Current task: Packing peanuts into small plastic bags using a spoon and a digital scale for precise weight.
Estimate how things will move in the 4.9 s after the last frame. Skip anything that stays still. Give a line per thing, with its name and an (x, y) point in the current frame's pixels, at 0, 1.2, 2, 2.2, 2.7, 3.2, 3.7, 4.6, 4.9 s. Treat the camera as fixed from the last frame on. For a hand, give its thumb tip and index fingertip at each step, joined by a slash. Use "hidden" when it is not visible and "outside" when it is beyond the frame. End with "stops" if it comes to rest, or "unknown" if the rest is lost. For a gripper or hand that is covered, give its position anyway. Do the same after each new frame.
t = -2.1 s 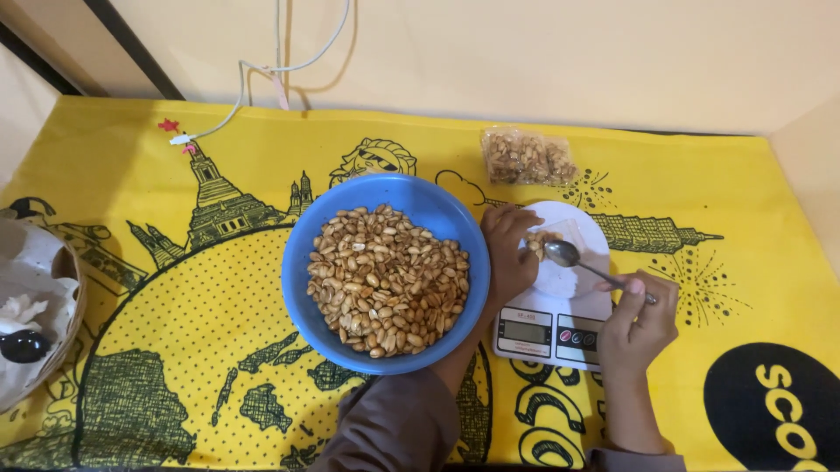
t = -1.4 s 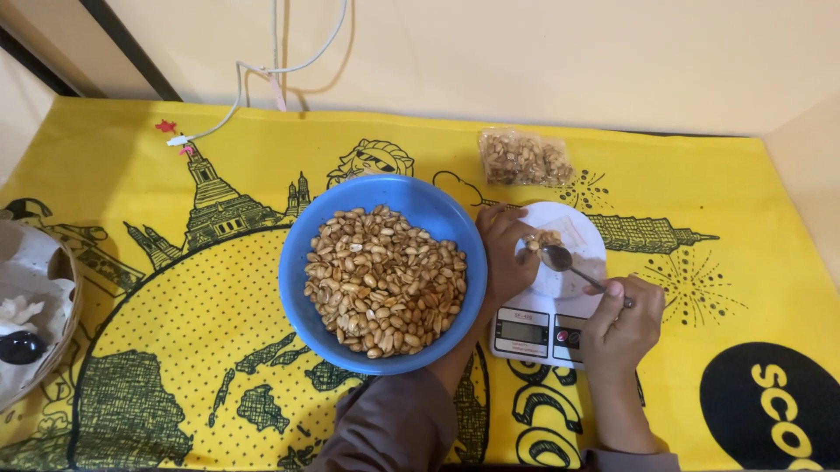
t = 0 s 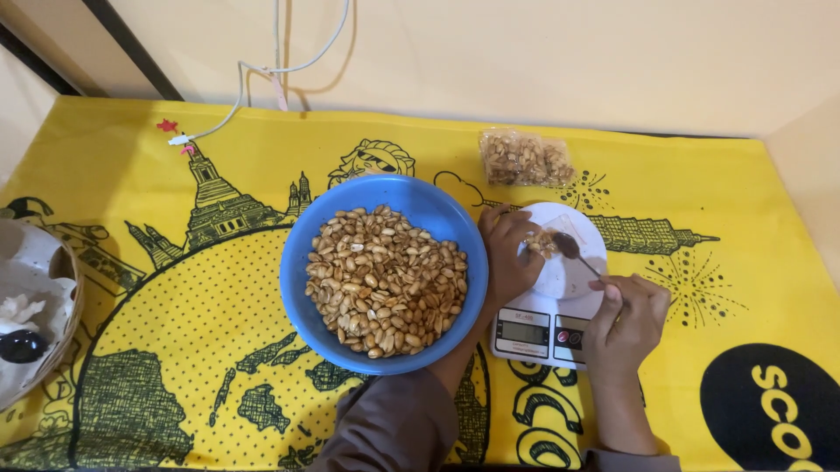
metal spoon: (587, 265) (605, 253) (625, 254) (626, 261) (612, 270) (604, 266) (622, 264) (495, 270) (426, 306)
left hand: (532, 251)/(537, 235) (532, 245)/(537, 226) (553, 257)/(551, 229) (539, 253)/(552, 232) (545, 256)/(554, 246) (546, 254)/(552, 247) (547, 254)/(549, 235) (540, 241)/(540, 239) (545, 240)/(549, 231)
right hand: (613, 286)/(601, 286) (636, 280)/(620, 269) (682, 270)/(653, 262) (688, 273)/(655, 272) (676, 271)/(643, 275) (662, 267)/(631, 266) (688, 277)/(662, 275) (547, 306)/(529, 295) (444, 357)/(438, 332)

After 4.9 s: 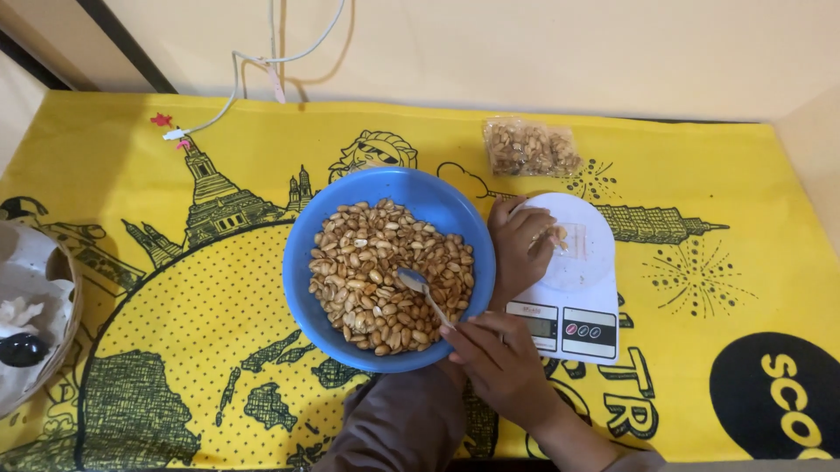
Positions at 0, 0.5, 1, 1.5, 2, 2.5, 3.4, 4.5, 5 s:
left hand: (551, 232)/(555, 222) (547, 230)/(551, 227) (554, 228)/(554, 228) (552, 224)/(557, 231) (543, 219)/(559, 221) (543, 219)/(558, 219) (552, 221)/(556, 220) (568, 245)/(570, 219) (577, 240)/(572, 227)
right hand: (450, 354)/(444, 328) (467, 348)/(459, 319) (464, 351)/(459, 324) (463, 353)/(457, 327) (462, 348)/(458, 325) (487, 381)/(490, 325) (635, 318)/(656, 278) (589, 224)/(591, 220) (581, 234)/(601, 196)

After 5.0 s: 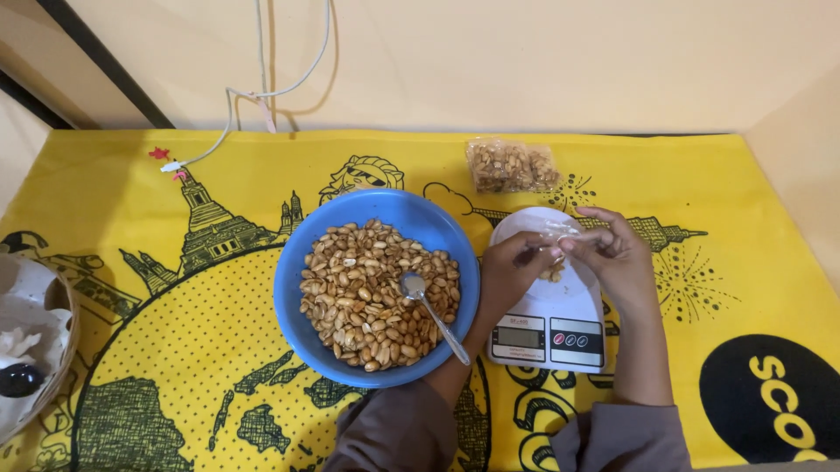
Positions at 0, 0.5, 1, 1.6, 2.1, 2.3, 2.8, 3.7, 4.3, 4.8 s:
left hand: (558, 253)/(553, 240) (555, 245)/(553, 241) (545, 243)/(543, 235) (541, 243)/(522, 212) (539, 246)/(513, 211) (540, 244)/(514, 215) (541, 241)/(515, 218) (560, 250)/(535, 209) (553, 249)/(540, 224) (547, 245)/(534, 224)
right hand: (562, 247)/(578, 210) (558, 253)/(572, 207) (567, 247)/(569, 220) (557, 246)/(558, 237) (557, 248)/(557, 240) (548, 250)/(548, 237) (537, 245)/(543, 235) (578, 239)/(588, 237) (559, 255)/(561, 237) (555, 267)/(560, 224)

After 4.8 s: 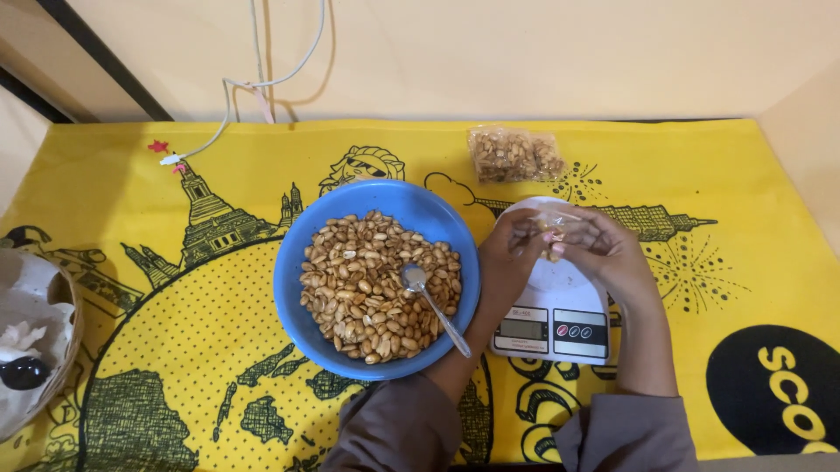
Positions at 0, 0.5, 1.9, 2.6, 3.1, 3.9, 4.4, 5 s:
small plastic bag of peanuts: (554, 235) (561, 226) (560, 235) (561, 238) (560, 239) (554, 216) stops
left hand: (549, 234)/(537, 213) (557, 246)/(540, 210) (552, 234)/(549, 231) (554, 233)/(549, 231) (550, 229)/(547, 224) (554, 239)/(533, 203) stops
right hand: (557, 256)/(563, 212) (574, 247)/(578, 208) (559, 241)/(569, 199) (560, 234)/(570, 198) (571, 230)/(587, 189) (565, 245)/(580, 196) (568, 242)/(577, 200) (567, 238)/(577, 201)

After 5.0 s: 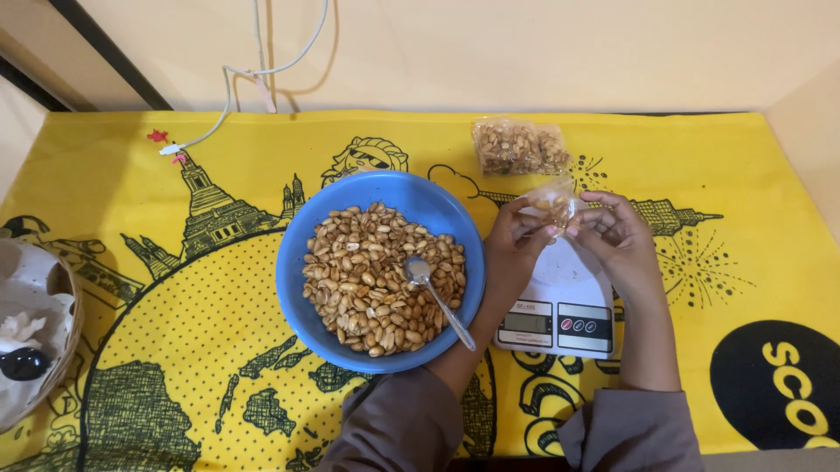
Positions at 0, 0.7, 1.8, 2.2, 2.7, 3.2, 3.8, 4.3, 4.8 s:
small plastic bag of peanuts: (555, 210) (549, 215) (538, 217) (540, 221) (556, 224) (563, 224) (577, 140) (556, 144) (540, 145)
left hand: (554, 227)/(533, 201) (552, 223)/(543, 214) (560, 230)/(538, 201) (564, 233)/(544, 204) (553, 218)/(552, 208) (548, 211)/(558, 207) (556, 229)/(568, 218) stops
right hand: (572, 232)/(583, 194) (567, 231)/(575, 200) (565, 235)/(568, 209) (558, 230)/(556, 219) (568, 221)/(571, 214) (579, 221)/(580, 212) (596, 136)/(602, 123) (573, 131)/(567, 123) (554, 148)/(548, 141)

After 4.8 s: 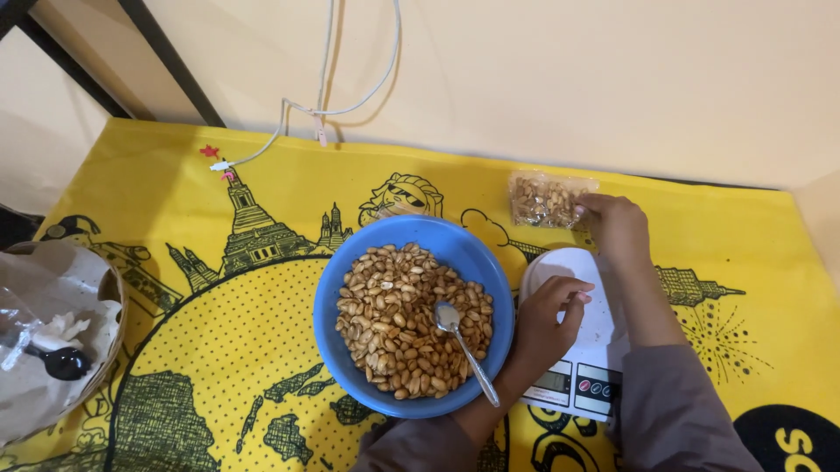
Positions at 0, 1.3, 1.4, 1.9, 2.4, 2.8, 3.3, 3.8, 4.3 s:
metal spoon: (466, 351) (466, 351) (461, 344) (483, 330) (442, 275) (417, 320) (490, 333) (472, 323) (439, 305)
empty clear plastic bag: hidden hidden hidden hidden hidden hidden (331, 219) (328, 244) (484, 368)
left hand: (580, 294)/(593, 287) (515, 468)/(535, 470) (353, 303)/(361, 318) (374, 236)/(374, 230) (363, 228)/(369, 222) (373, 237)/(373, 225) (335, 217)/(336, 218) (329, 231)/(314, 200) (487, 387)/(491, 355)
right hand: (582, 208)/(577, 201) (506, 380)/(496, 374) (497, 401)/(472, 371) (506, 357)/(495, 333) (461, 282)/(449, 273) (442, 349)/(426, 331) (521, 351)/(516, 336) (524, 346)/(525, 329) (500, 390)/(496, 365)

